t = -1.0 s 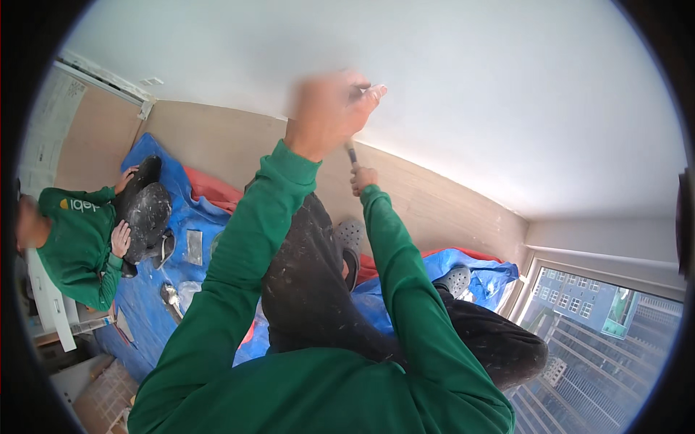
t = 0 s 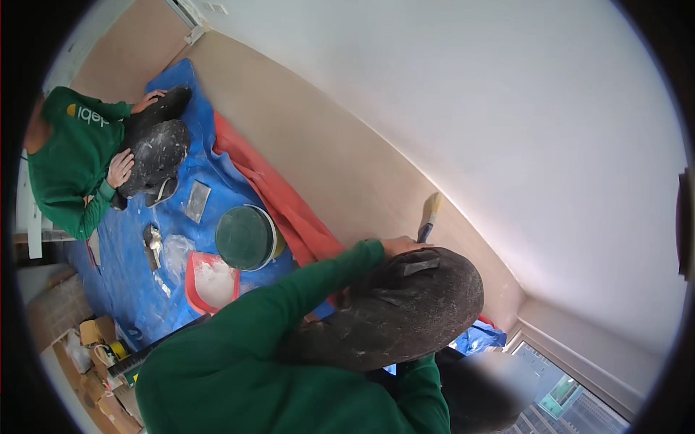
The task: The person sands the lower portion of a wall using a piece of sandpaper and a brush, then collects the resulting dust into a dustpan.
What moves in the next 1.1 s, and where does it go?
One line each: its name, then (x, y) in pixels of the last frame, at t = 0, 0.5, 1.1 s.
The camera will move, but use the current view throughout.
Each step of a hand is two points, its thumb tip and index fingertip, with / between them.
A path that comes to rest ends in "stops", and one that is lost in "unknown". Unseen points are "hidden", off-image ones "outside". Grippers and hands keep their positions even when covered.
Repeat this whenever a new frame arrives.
paint brush with dark handle: (429, 219) (373, 168) (374, 133)
left hand: (427, 240)/(412, 244) (368, 174)/(361, 176) (356, 143)/(351, 140)
right hand: (446, 275)/(439, 271) (483, 306)/(487, 298) (544, 346)/(548, 337)

